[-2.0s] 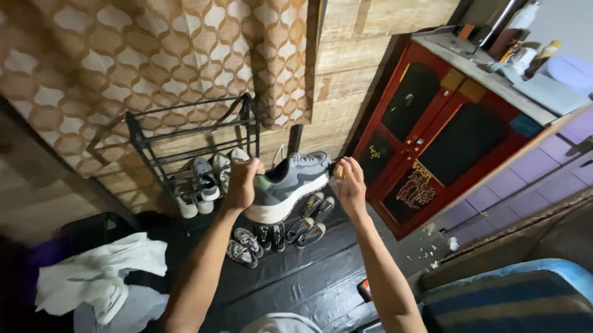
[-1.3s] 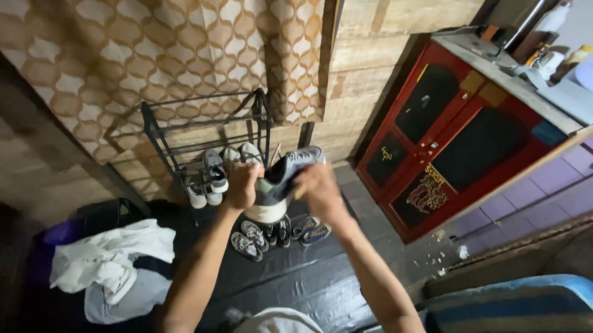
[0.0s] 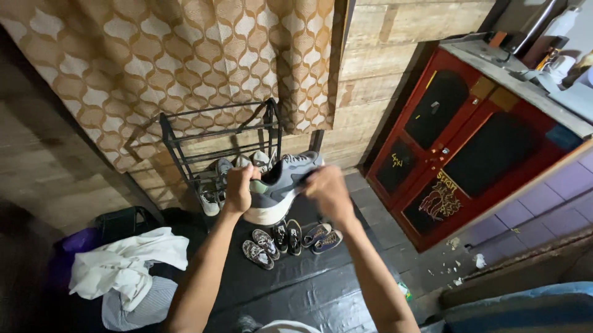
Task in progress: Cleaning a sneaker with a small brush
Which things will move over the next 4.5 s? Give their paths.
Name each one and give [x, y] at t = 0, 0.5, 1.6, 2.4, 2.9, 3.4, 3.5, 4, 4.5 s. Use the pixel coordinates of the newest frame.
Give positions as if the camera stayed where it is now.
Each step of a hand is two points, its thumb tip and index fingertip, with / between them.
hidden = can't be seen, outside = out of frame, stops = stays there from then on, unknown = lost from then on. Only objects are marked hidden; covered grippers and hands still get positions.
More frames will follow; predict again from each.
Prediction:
grey sneaker with white sole: [282, 186] [264, 188] [252, 183] [263, 181] [263, 180] [269, 176] [273, 176] [286, 172] [285, 170]
small wooden shoe brush: [306, 185] [295, 191] [261, 203] [236, 228] [259, 218] [294, 218] [295, 220] hidden hidden
left hand: [249, 165]/[253, 181] [229, 166]/[238, 180] [210, 157]/[223, 167] [236, 162]/[237, 181] [229, 159]/[234, 176] [268, 190]/[261, 190] [278, 199]/[272, 194] [262, 170]/[257, 143] [274, 186]/[281, 185]
right hand: [309, 177]/[305, 180] [288, 186]/[282, 184] [261, 201]/[251, 190] [243, 222]/[233, 220] [256, 226]/[252, 219] [312, 195]/[281, 191] [312, 194]/[283, 192] [312, 200]/[285, 191] [315, 197]/[297, 190]

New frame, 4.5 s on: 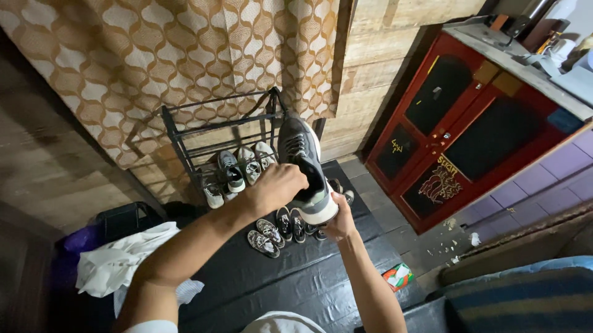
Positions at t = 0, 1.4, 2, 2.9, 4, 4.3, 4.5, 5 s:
grey sneaker with white sole: [305, 166] [286, 199] [284, 202] [267, 192] [286, 191] [287, 193] [288, 191] [283, 176]
small wooden shoe brush: hidden [319, 187] [317, 185] hidden hidden [331, 181] [326, 179] [312, 199]
left hand: [296, 184]/[303, 181] [296, 176]/[279, 183] [287, 183]/[273, 192] [282, 161]/[267, 172] [280, 176]/[273, 184] [277, 172]/[265, 182] [284, 171]/[275, 179] [259, 134]/[259, 162]
right hand: [336, 192]/[315, 185] [325, 189]/[320, 167] [318, 200]/[313, 181] [312, 190]/[295, 191] [320, 193]/[314, 176] [346, 188]/[331, 162] [335, 194]/[326, 170] [300, 209]/[309, 184]

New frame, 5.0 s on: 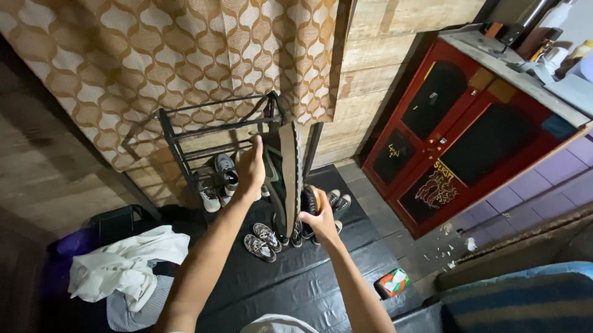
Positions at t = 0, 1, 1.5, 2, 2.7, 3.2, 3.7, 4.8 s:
grey sneaker with white sole: [282, 179] [298, 185] [307, 183] [310, 192] [319, 196] [317, 193] [319, 196] [314, 192]
left hand: [258, 136]/[257, 164] [254, 162]/[256, 149] [284, 193]/[265, 157] [295, 157]/[301, 157] [311, 155]/[306, 150] [291, 192]/[292, 185] [304, 157]/[310, 161] [318, 180]/[308, 176]
right hand: [299, 211]/[308, 186] [328, 214]/[316, 187] [337, 201]/[311, 190] [339, 208]/[311, 201] [348, 211]/[317, 202] [349, 208]/[317, 199] [348, 210]/[317, 201] [344, 208]/[316, 201]

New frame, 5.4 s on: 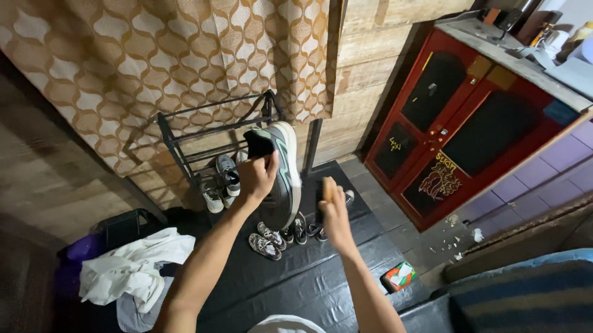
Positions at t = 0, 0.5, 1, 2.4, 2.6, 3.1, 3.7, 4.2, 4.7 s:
grey sneaker with white sole: [277, 176] [273, 181] [248, 177] [241, 174] [254, 194] [297, 197] [306, 190] [296, 188] [294, 187]
small wooden shoe brush: [326, 192] [293, 163] [282, 134] [272, 162] [279, 138] [313, 146] [337, 159] [316, 211] [313, 194]
left hand: [277, 152]/[271, 165] [270, 155]/[267, 175] [256, 165]/[245, 177] [246, 180]/[234, 185] [271, 194]/[251, 197] [307, 206]/[288, 205] [310, 172]/[301, 180] [299, 173]/[292, 184] [287, 158]/[286, 175]
right hand: [326, 201]/[326, 179] [294, 165]/[289, 154] [280, 145]/[284, 123] [271, 173]/[274, 157] [284, 149]/[285, 131] [317, 148]/[321, 127] [338, 170]/[347, 149] [314, 221]/[329, 194] [312, 204]/[328, 176]

